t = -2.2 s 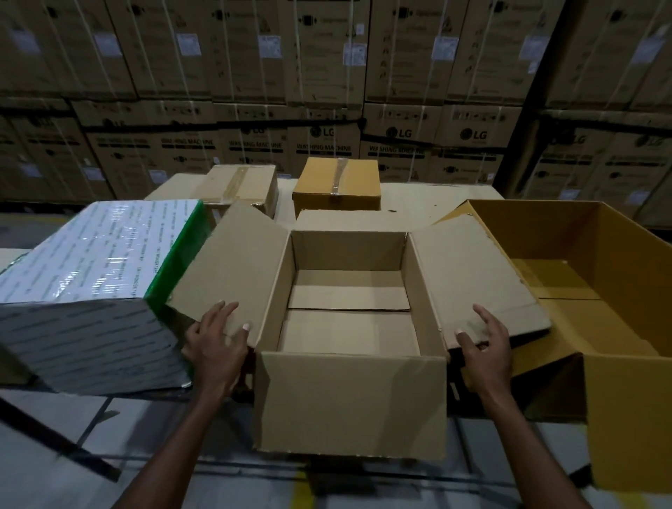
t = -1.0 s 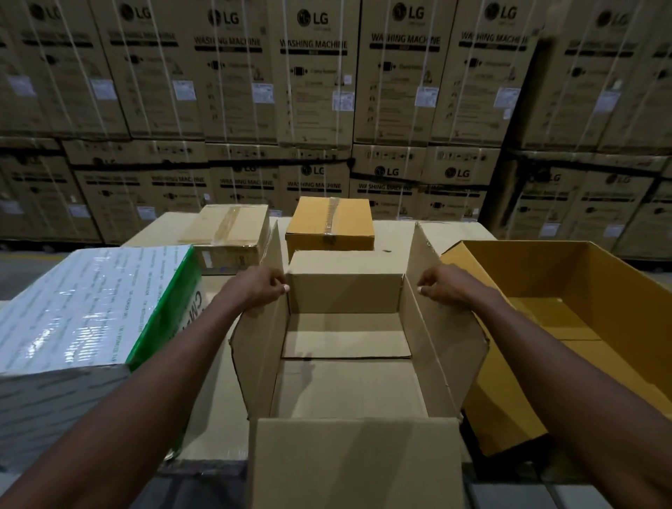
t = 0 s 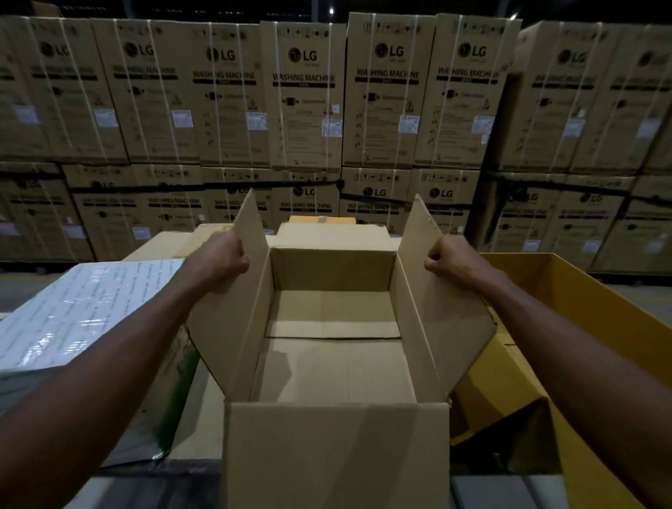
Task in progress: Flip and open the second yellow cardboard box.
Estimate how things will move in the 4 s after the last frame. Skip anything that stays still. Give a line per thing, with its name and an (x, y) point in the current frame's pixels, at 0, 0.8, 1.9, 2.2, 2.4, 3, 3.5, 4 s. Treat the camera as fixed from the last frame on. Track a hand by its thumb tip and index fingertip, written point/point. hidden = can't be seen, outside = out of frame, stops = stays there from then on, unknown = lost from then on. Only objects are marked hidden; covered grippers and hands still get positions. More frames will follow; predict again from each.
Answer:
open tan cardboard box: (335, 344) (358, 301) (539, 294) (547, 293) (537, 292) (509, 322) (504, 344) (502, 353)
left hand: (246, 258)/(240, 266) (250, 192)/(243, 198) (548, 169)/(538, 175) (554, 177)/(545, 184) (545, 181)/(536, 186) (513, 229)/(508, 231) (500, 267)/(497, 273) (496, 275)/(496, 282)
right hand: (426, 262)/(428, 265) (506, 190)/(507, 191) outside outside outside (663, 230)/(662, 233) (639, 265)/(643, 273) (632, 275)/(636, 281)

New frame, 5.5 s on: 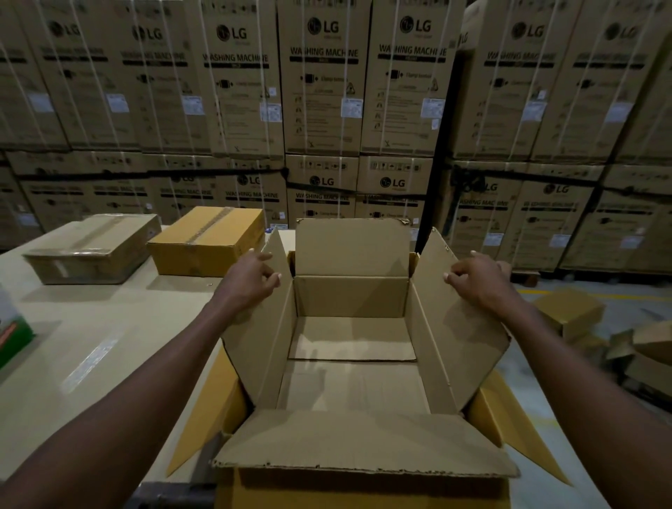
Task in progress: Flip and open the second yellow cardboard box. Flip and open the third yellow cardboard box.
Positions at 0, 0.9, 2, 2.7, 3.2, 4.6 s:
open tan cardboard box: (354, 362) (465, 306) stops
small yellow taped cardboard box: (208, 242) (208, 242) (208, 242) (208, 242) (198, 238) (89, 355)
left hand: (280, 277)/(279, 283) (98, 411)/(115, 418) (64, 367)/(72, 365) (137, 267)/(141, 267) (155, 246)/(155, 239) outside
right hand: (446, 273)/(447, 281) (238, 366)/(235, 349) (132, 353)/(146, 343) (194, 263)/(201, 262) (216, 247)/(230, 242) (124, 406)/(142, 374)

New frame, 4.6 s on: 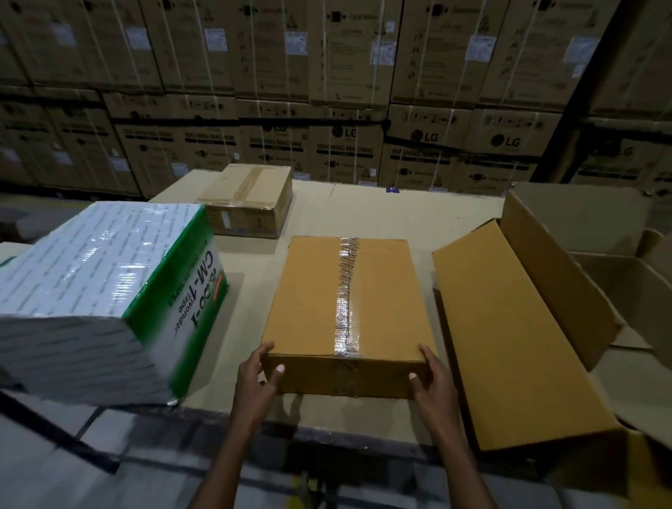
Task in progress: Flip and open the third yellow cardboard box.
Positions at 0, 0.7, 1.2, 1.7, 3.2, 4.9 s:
small yellow taped cardboard box: (348, 317) (356, 335) (353, 309) (350, 273) (352, 289) (343, 334)
left hand: (282, 366)/(274, 344) (287, 408)/(276, 387) (268, 335)/(252, 308) (272, 252)/(252, 227) (285, 305)/(271, 295) (229, 356)/(246, 364)
right hand: (412, 375)/(422, 343) (409, 404)/(431, 384) (421, 340)/(447, 320) (429, 265)/(449, 233) (412, 313)/(432, 300) (214, 334)/(225, 310)

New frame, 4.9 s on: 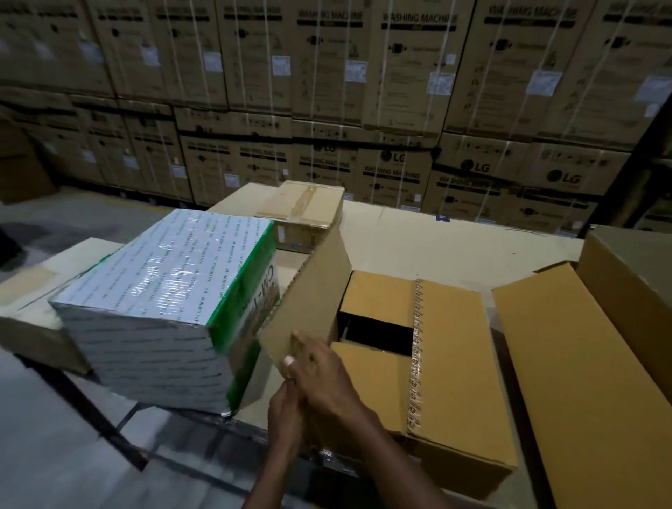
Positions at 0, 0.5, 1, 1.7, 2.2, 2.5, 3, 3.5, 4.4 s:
small yellow taped cardboard box: (404, 367) (399, 366) (406, 364) (414, 373) (410, 371) (408, 370) (403, 367) (408, 379) (409, 399)
left hand: (296, 376)/(311, 387) (286, 386)/(294, 423) (388, 401)/(399, 400) (558, 438)/(556, 415) (482, 428)/(484, 404) (417, 393)/(418, 369) (368, 352)/(362, 333) (380, 311)/(372, 316) (366, 475)/(359, 459)
right hand: (289, 354)/(297, 329) (308, 375)/(307, 352) (400, 401)/(403, 384) (572, 406)/(590, 387) (564, 452)/(586, 442) (510, 415)/(527, 399) (439, 362)/(446, 360) (483, 329)/(492, 358) (451, 501)/(452, 482)

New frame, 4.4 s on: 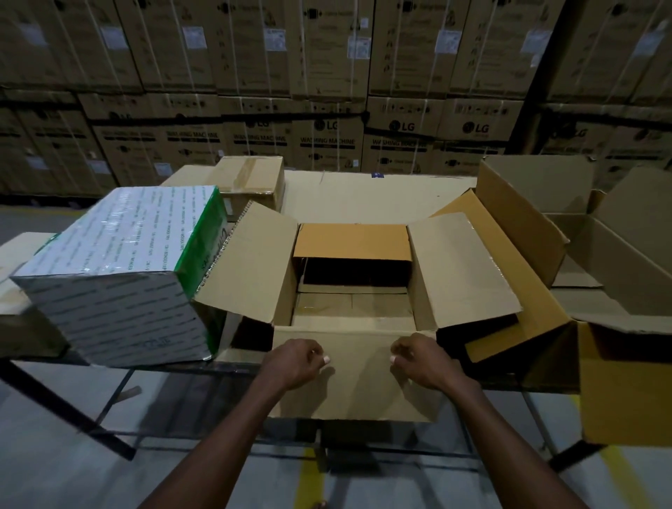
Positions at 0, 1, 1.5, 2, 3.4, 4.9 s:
small yellow taped cardboard box: (354, 299) (350, 298) (352, 282) (352, 286) (357, 292) (351, 288)
left hand: (329, 355)/(323, 351) (329, 282)/(324, 264) (326, 234)/(319, 201) (325, 235)/(322, 218) (282, 320)/(276, 309) (301, 232)/(294, 235)
right hand: (392, 358)/(392, 350) (364, 293)/(368, 267) (356, 240)/(367, 202) (361, 238)/(363, 216) (436, 327)/(439, 310) (419, 232)/(416, 228)

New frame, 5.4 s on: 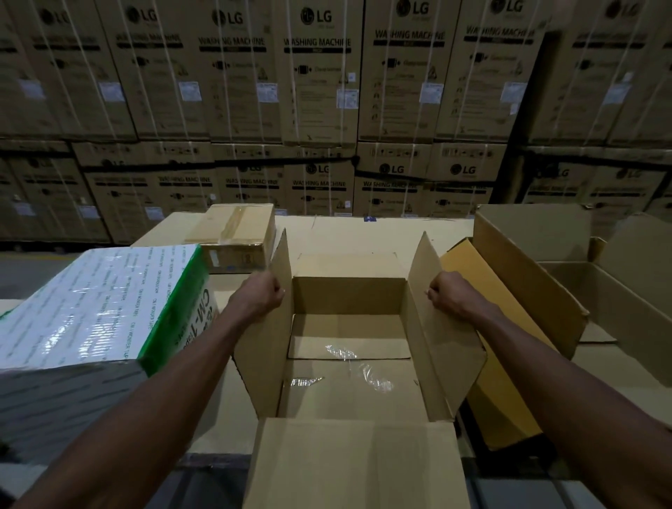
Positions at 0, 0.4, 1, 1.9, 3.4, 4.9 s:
small yellow taped cardboard box: (351, 364) (357, 372) (365, 374) outside outside (658, 300)
left hand: (280, 292)/(276, 304) (271, 287)/(269, 299) (235, 248)/(225, 270) outside outside (581, 223)/(577, 232)
right hand: (428, 292)/(432, 302) (454, 286)/(459, 300) (520, 244)/(524, 253) outside outside outside

